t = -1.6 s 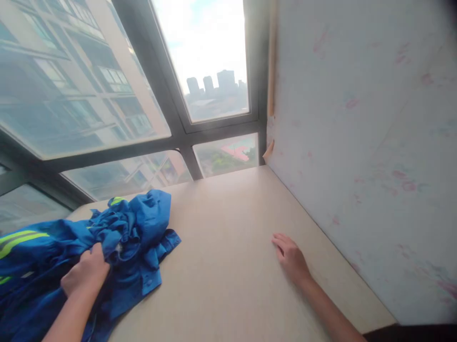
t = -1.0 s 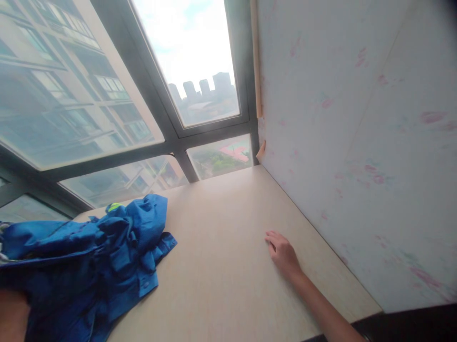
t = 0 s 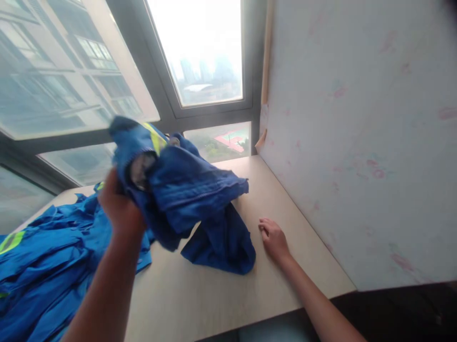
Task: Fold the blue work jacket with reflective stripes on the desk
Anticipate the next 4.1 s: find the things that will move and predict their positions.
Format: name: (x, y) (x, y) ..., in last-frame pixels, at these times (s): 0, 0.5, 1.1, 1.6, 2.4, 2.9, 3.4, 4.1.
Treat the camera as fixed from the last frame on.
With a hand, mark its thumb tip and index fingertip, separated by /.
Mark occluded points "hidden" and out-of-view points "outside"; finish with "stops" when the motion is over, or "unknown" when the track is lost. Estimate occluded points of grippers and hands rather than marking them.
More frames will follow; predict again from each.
blue work jacket with reflective stripes: hidden (216, 232) (211, 245) (222, 251) (231, 239) (231, 239) (225, 236) (225, 234)
right hand: (264, 230)/(256, 228) (263, 231)/(256, 227) (256, 233)/(252, 227) (255, 239)/(255, 223) (280, 217)/(281, 209) (298, 225)/(295, 221) (237, 240)/(231, 236) (280, 271)/(272, 257)

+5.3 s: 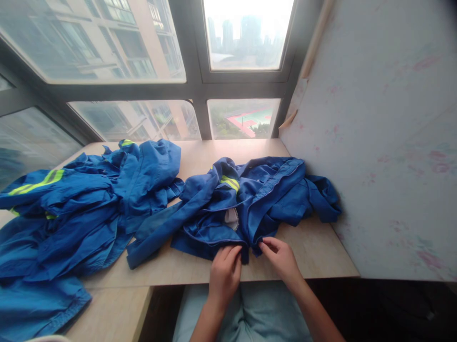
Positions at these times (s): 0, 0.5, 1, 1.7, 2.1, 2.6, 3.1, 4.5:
left hand: (239, 257)/(244, 248) (250, 253)/(252, 256) (254, 247)/(253, 254) (255, 246)/(255, 253) (256, 248)/(255, 255) (241, 258)/(244, 256) (236, 256)/(241, 254) (234, 247)/(240, 241)
right hand: (259, 243)/(257, 244) (265, 240)/(268, 245) (264, 242)/(269, 245) (264, 255)/(255, 249) (261, 257)/(252, 256) (262, 251)/(259, 252) (265, 246)/(263, 246) (253, 244)/(251, 246)

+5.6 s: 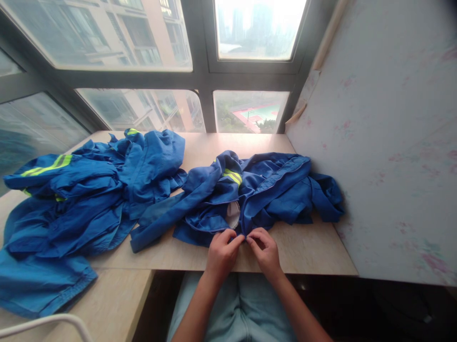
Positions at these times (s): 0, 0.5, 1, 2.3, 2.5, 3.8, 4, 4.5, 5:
left hand: (238, 240)/(244, 237) (238, 239)/(244, 238) (240, 243)/(247, 238) (244, 242)/(245, 253) (242, 242)/(245, 253) (242, 246)/(245, 245) (240, 245)/(243, 247) (241, 250)/(242, 260) (240, 244)/(241, 255)

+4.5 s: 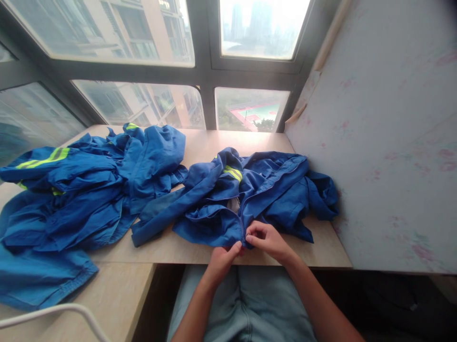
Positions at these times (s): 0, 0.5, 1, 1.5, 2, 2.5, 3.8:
blue work jacket with reflective stripes: (243, 195) (244, 194) (245, 197) (242, 205) (239, 208) (240, 210) (236, 220)
left hand: (243, 242)/(244, 253) (242, 237)/(243, 248) (251, 249)/(251, 259) (252, 277)/(250, 282) (244, 284)/(240, 299) (260, 217)/(260, 221) (276, 249)/(272, 238)
right hand: (246, 237)/(247, 240) (249, 234)/(242, 235) (255, 216)/(249, 216) (270, 181)/(266, 182) (269, 186)/(266, 187) (268, 203)/(264, 204) (272, 174)/(267, 173)

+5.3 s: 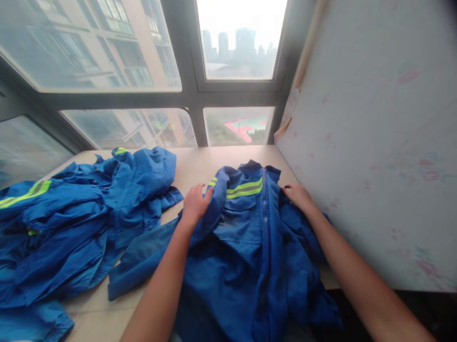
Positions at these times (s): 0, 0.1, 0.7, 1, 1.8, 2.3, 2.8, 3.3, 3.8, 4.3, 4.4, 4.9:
blue work jacket with reflective stripes: (246, 247) (246, 245) (247, 239) (247, 218) (238, 232) (234, 218) (234, 218) (234, 218) (231, 216) (235, 223) (234, 223) (239, 224)
left hand: (213, 188)/(207, 186) (220, 180)/(213, 180) (193, 170)/(200, 170) (181, 144)/(186, 140) (184, 153)/(184, 159) (190, 141)/(187, 139) (217, 203)/(213, 192) (186, 264)/(181, 246) (159, 250)/(155, 240) (158, 267)/(156, 256) (161, 274)/(158, 263) (159, 277)/(152, 265)
right hand: (281, 189)/(282, 192) (274, 185)/(275, 187) (286, 164)/(281, 158) (294, 136)/(292, 129) (276, 146)/(278, 147) (261, 137)/(262, 131) (258, 197)/(257, 186) (313, 249)/(313, 233) (320, 209)/(321, 203) (328, 215)/(323, 209) (329, 226)/(325, 218) (276, 253)/(267, 242)

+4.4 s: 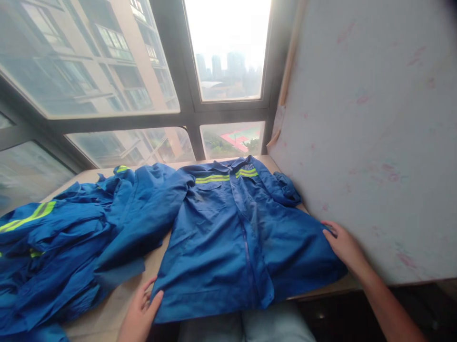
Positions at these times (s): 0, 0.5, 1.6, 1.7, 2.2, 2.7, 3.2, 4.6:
blue work jacket with reflective stripes: (234, 234) (238, 234) (238, 234) (238, 234) (238, 234) (238, 234) (238, 234) (233, 221)
left hand: (164, 289)/(161, 278) (162, 292)/(154, 282) (208, 268)/(212, 256) (210, 252)/(213, 241) (195, 232)/(187, 222) (195, 233)/(191, 222) (197, 226)/(195, 217) (189, 193)/(191, 189)
right hand: (323, 230)/(320, 222) (275, 261)/(266, 250) (247, 281)/(244, 281) (247, 259)/(242, 256) (257, 234)/(258, 220) (273, 218)/(273, 209) (275, 212)/(274, 205) (277, 217)/(273, 208)

